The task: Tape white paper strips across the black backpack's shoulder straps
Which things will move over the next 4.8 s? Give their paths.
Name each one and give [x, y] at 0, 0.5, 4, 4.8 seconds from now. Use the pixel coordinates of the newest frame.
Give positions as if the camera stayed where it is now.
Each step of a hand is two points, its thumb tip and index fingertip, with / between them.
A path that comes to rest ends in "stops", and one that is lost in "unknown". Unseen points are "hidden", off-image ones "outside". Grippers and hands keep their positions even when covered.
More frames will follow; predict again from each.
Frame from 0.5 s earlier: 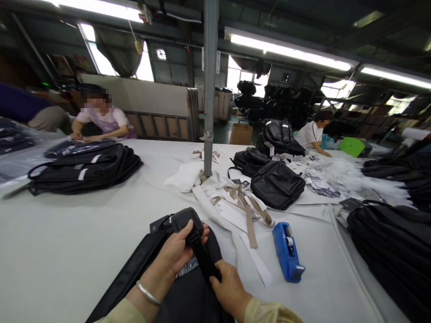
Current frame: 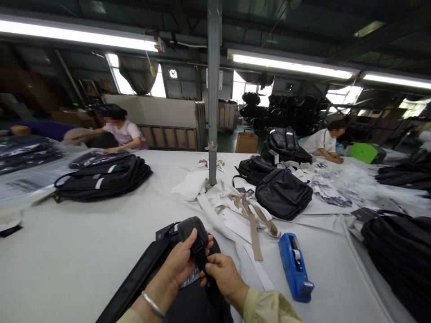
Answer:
black backpack: [176, 283] [175, 283] [171, 286] [160, 314]
white paper strip with brown back: hidden hidden [233, 315] [200, 318]
left hand: [199, 231]/[207, 235] [196, 230]/[207, 236] [187, 300]/[188, 304] [186, 312]/[184, 312]
right hand: [203, 263]/[204, 266] [198, 259]/[198, 264] [246, 292]/[247, 297] [187, 299]/[192, 307]

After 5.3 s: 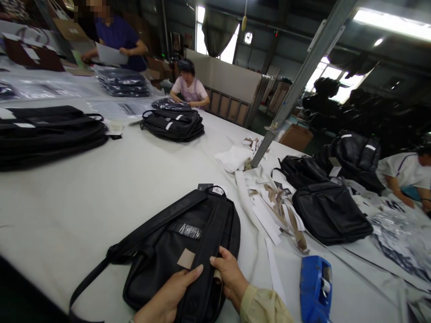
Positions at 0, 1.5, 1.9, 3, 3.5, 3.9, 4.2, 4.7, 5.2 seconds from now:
white paper strip with brown back: [190, 261] [200, 271] [196, 273] hidden hidden hidden [200, 267] [200, 267] [202, 264]
piece of clear tape: hidden hidden hidden hidden [331, 317] [289, 316] [212, 268] [201, 268] hidden
left hand: [204, 267]/[205, 276] [197, 265]/[193, 278] [195, 266]/[197, 275] unknown
right hand: [210, 261]/[211, 248] [190, 262]/[188, 266] [191, 270]/[195, 269] [318, 282]/[318, 277] [335, 322]/outside [291, 310]/[292, 320] [217, 274]/[214, 278] [201, 268]/[206, 276] [205, 263]/[214, 269]

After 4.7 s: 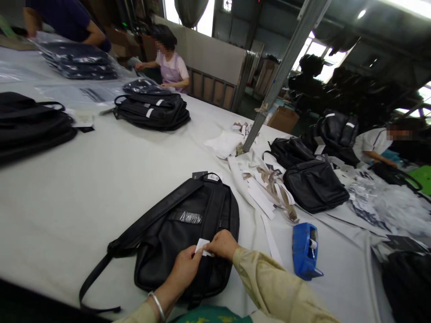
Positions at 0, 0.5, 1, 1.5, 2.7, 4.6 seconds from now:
black backpack: [189, 238] [189, 238] [189, 238] [192, 221] [220, 245] [213, 237]
white paper strip with brown back: [204, 247] [206, 244] [206, 245] hidden [229, 240] [229, 240]
left hand: [206, 248]/[206, 254] [204, 247]/[207, 249] [212, 241]/[212, 245] [169, 230]/[166, 227] [189, 192]/[189, 193] unknown
right hand: [205, 248]/[210, 254] [209, 243]/[218, 247] [209, 243]/[216, 250] [189, 233]/[192, 228] [178, 246]/[177, 241] [189, 242]/[183, 232]

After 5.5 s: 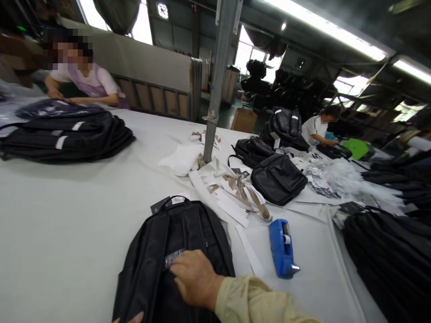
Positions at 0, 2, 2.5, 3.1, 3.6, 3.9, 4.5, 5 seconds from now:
black backpack: [174, 265] [176, 251] [176, 251] [179, 269] [178, 279] [177, 280] [184, 279] [181, 283]
white paper strip with brown back: hidden hidden hidden [211, 263] [192, 289] [177, 321] [162, 312] [162, 298]

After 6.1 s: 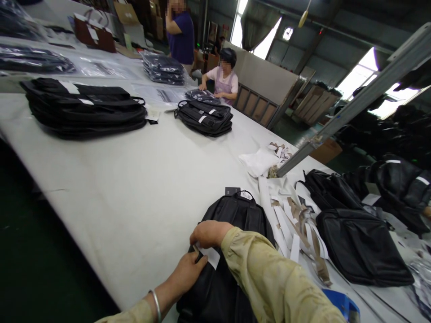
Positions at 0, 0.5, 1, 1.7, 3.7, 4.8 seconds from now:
left hand: [207, 255]/[205, 265] [206, 253]/[206, 264] [205, 255]/[207, 264] [210, 255]/[207, 261] [206, 251]/[204, 256] [214, 257]/[211, 268]
right hand: [201, 245]/[192, 246] [203, 251]/[202, 251] [202, 255]/[205, 255] [207, 263]/[206, 254] outside [213, 260]/[217, 263]

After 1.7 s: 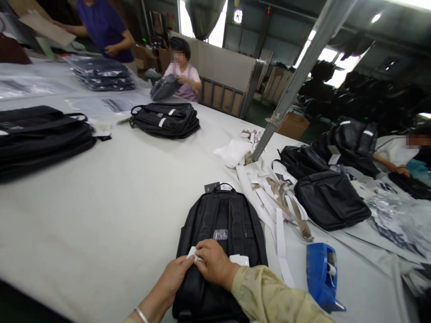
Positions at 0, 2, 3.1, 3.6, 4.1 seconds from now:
white paper strip with brown back: [194, 254] [199, 249] [195, 258] [200, 259] [205, 259]
right hand: [195, 263]/[193, 255] [306, 308]/[307, 311] [200, 258]/[204, 260] unknown

